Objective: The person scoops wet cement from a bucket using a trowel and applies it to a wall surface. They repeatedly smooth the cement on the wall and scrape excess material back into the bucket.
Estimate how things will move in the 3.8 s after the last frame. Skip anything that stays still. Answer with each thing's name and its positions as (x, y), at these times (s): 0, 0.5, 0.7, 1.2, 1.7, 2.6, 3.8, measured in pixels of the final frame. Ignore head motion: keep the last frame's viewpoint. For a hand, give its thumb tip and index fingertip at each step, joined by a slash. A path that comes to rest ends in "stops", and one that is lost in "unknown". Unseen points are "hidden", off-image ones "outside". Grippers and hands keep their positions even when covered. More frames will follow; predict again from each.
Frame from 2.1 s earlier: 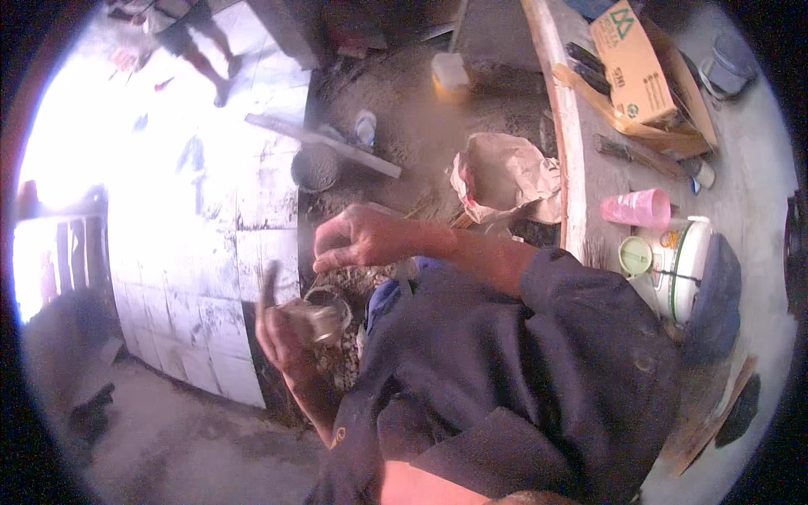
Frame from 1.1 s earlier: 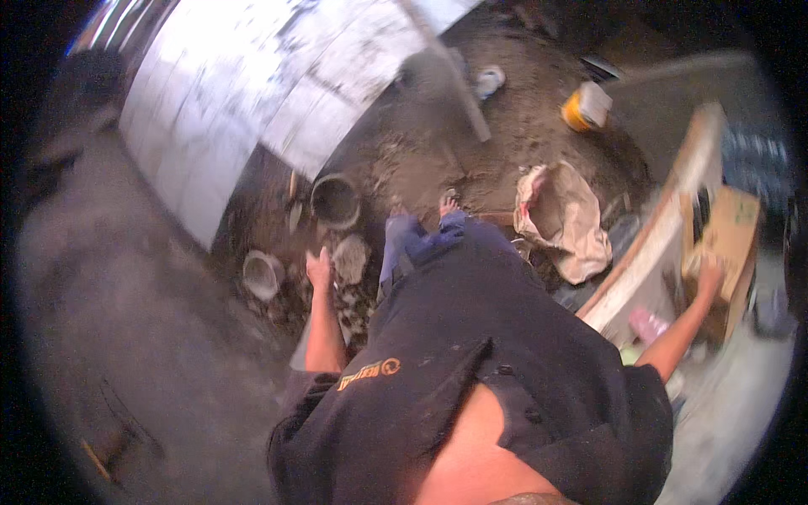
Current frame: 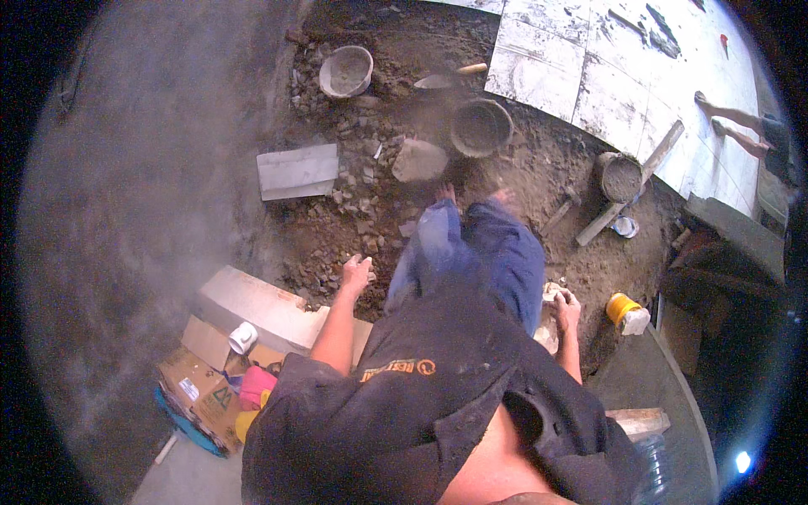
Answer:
wooden-handled trowel: (448, 77) (448, 77) (448, 77) (448, 77) (443, 80) (380, 48) (413, 83)
small pale pink bucket: (346, 72) (346, 72) (346, 72) (346, 72) (346, 72) (354, 89) (304, 80)
left hand: (370, 258)/(361, 254) (355, 272)/(346, 271) (340, 278)/(335, 274) (308, 216)/(291, 210) (445, 119)/(439, 111) (332, 92)/(322, 100) (330, 91)/(316, 88)
right hand: (559, 295)/(559, 292) (560, 228)/(558, 227) (549, 226)/(548, 225) (558, 168)/(562, 169) (477, 82)/(471, 70) (378, 64)/(385, 65) (396, 89)/(405, 89)

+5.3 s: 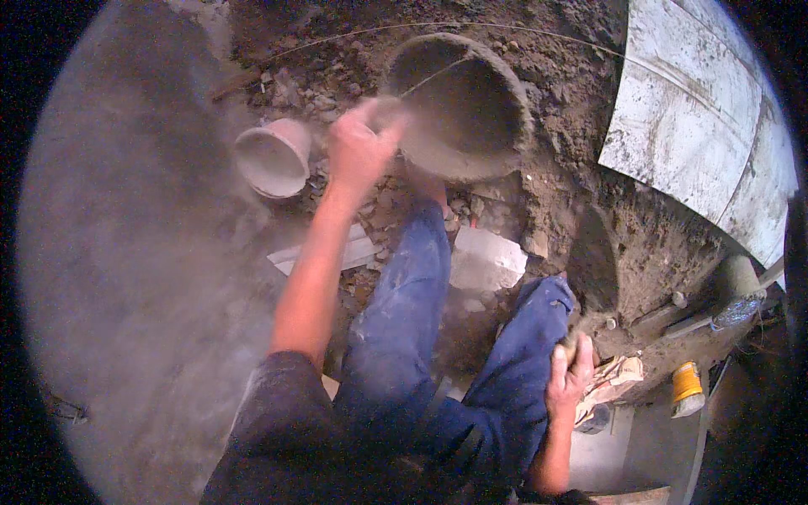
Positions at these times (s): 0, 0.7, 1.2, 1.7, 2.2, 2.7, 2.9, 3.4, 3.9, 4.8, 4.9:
wooden-handled trowel: (590, 280) (552, 157) (529, 191) (559, 46) (626, 88) (565, 168) (548, 179) (567, 189) outside (588, 121) (591, 135)
cement-coated dark bucket with wire handle: (457, 109) (515, 142) (516, 145) (513, 141) (511, 139) (521, 140) (522, 137) (512, 135) (522, 135) (521, 148) (526, 148)
left hand: (413, 119)/(398, 101) (477, 128)/(464, 95) (480, 138)/(456, 102) (478, 136)/(463, 112) (475, 136)/(455, 107) (504, 159)/(480, 123) (485, 153)/(446, 120) (481, 142)/(456, 112) (489, 137)/(465, 106) (516, 171)/(482, 126) (516, 167)/(487, 124)
right hand: (557, 351)/(575, 333) (577, 218)/(575, 191) (546, 215)/(559, 213) (617, 132)/(619, 115) (637, 178)/(639, 141) (579, 198)/(589, 189) (566, 207)/(578, 196) (600, 241)/(612, 226) (602, 18)/(600, 0) (627, 164)/(625, 146) (613, 176)/(616, 165)

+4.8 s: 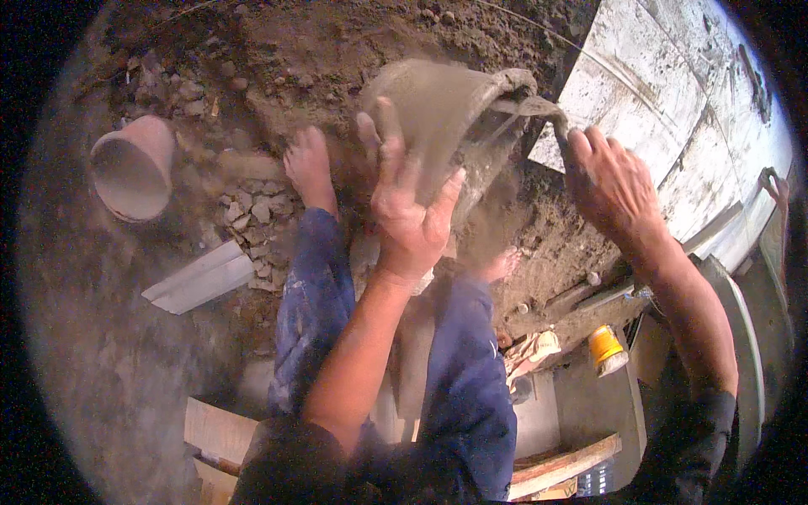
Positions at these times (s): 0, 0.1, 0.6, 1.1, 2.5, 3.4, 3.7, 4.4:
wooden-handled trowel: (537, 110) (531, 124) (464, 202) (625, 90) (502, 171) (572, 153) (585, 163) (568, 178)
cement-coated dark bucket with wire handle: (448, 139) (456, 139) (445, 124) (441, 125) (447, 145) (384, 133) (393, 130) (414, 132)
left hand: (452, 173)/(410, 110) (454, 169)/(420, 107) (411, 134)/(373, 85) (388, 127)/(344, 79) (426, 174)/(406, 116) (300, 151)/(299, 146) (309, 155)/(303, 160) (371, 185)/(356, 182)
right hand: (581, 164)/(580, 143) (554, 173)/(558, 160) (492, 240)/(487, 218) (650, 210)/(653, 191) (521, 217)/(521, 205) (496, 229)/(513, 223) (525, 214)/(540, 219) (523, 232)/(538, 233)

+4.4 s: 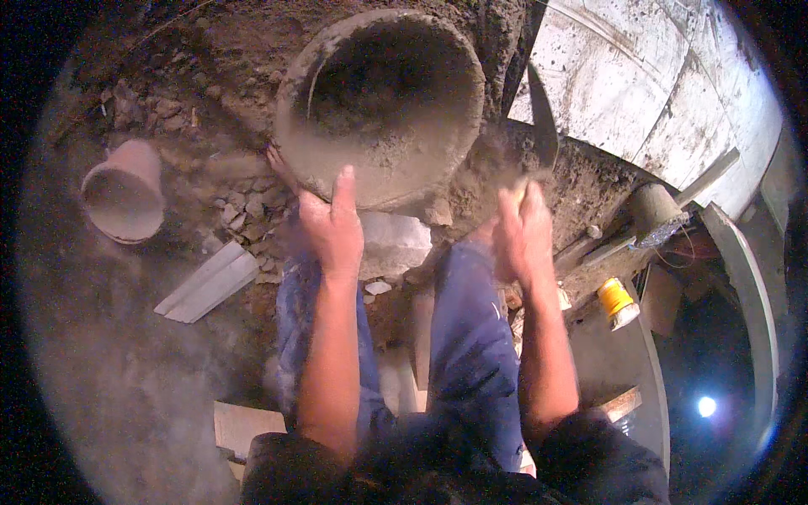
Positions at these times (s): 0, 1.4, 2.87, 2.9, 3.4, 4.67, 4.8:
wooden-handled trowel: (543, 133) (498, 134) (552, 137) (556, 123) (501, 50) (428, 67) (446, 42)
cement-coated dark bucket with wire handle: (379, 111) (409, 107) (365, 117) (365, 120) (360, 116) (390, 69) (420, 70)
left hand: (345, 169)/(332, 169) (381, 152)/(313, 102) (311, 166)/(290, 168) (312, 164)/(291, 166) (313, 167)/(289, 169) outside outside
right hand: (504, 192)/(521, 191) (511, 151)/(515, 123) (484, 236)/(512, 203) (485, 218)/(514, 189) (527, 109)/(537, 107) (484, 119)/(481, 108) (474, 112)/(474, 103)

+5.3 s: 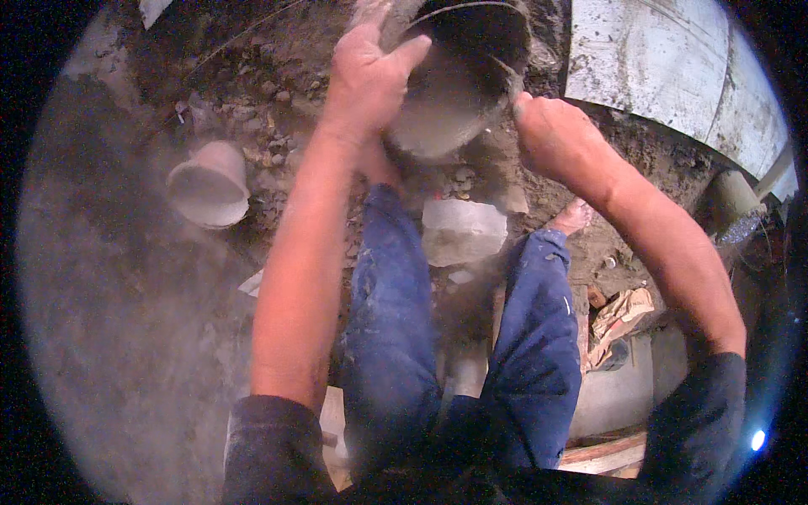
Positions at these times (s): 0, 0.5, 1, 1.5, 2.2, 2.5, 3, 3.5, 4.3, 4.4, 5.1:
wooden-handled trowel: (502, 73) (456, 119) outside outside outside outside outside outside outside outside outside
cement-coated dark bucket with wire handle: (452, 73) (443, 43) (457, 54) (455, 53) (454, 55) (453, 58) (458, 50) (420, 64) (419, 64) (421, 65) (413, 65)
left hand: (429, 40)/outside (408, 45)/outside (431, 52)/(383, 7) (425, 52)/(376, 3) (428, 57)/(382, 8) (417, 63)/(377, 13) (437, 63)/(397, 22) (395, 90)/(350, 38) (398, 89)/(355, 38) (397, 90)/(353, 37) (400, 99)/(360, 45)
right hand: (535, 126)/(533, 115) (496, 185)/(495, 161) (661, 68)/(670, 56) outside (628, 26)/(624, 45) (565, 21)/(578, 21) outside/(612, 3) outside outside outside outside

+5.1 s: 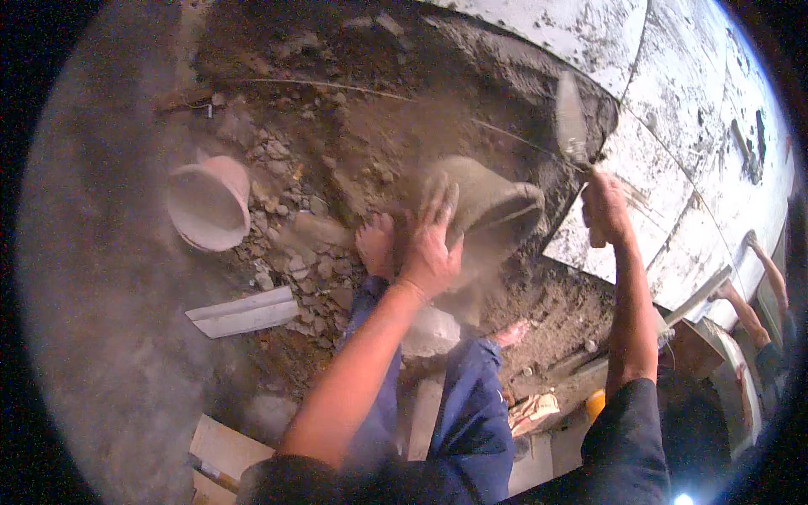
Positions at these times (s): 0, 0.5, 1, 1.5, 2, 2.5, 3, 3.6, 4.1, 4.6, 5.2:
wooden-handled trowel: (573, 133) (505, 71) (521, 239) (490, 274) (424, 297) (524, 231) (526, 423) (504, 388) (504, 387) (510, 392) (584, 382)
cement-coated dark bucket with wire handle: (481, 217) (479, 216) (501, 213) (493, 229) (318, 270) (291, 316) (581, 355) (699, 264) hidden hidden hidden
bucket full of wet cement: (648, 331) (648, 331) (648, 331) (648, 331) (648, 331) (648, 331) (648, 331) (648, 331) (638, 339) (625, 349) (599, 345)
left hand: (457, 234)/(453, 181) (431, 223)/(416, 180) (479, 207)/(466, 153) (466, 253)/(471, 203) (292, 321)/(258, 297) (275, 368)/(234, 342) (569, 364)/(579, 332) (671, 268)/(680, 259) (643, 369)/(643, 355) (621, 383)/(608, 378) (632, 333)/(647, 312)
right hand: (595, 166)/(584, 181) (535, 114)/(544, 105) (538, 251)/(541, 244) (502, 289)/(508, 278) (455, 372)/(451, 344) (489, 293)/(505, 283) (512, 425)/(507, 424) (488, 409)/(484, 404) (491, 408)/(486, 403) (495, 409)/(489, 406) (560, 413)/(567, 410)

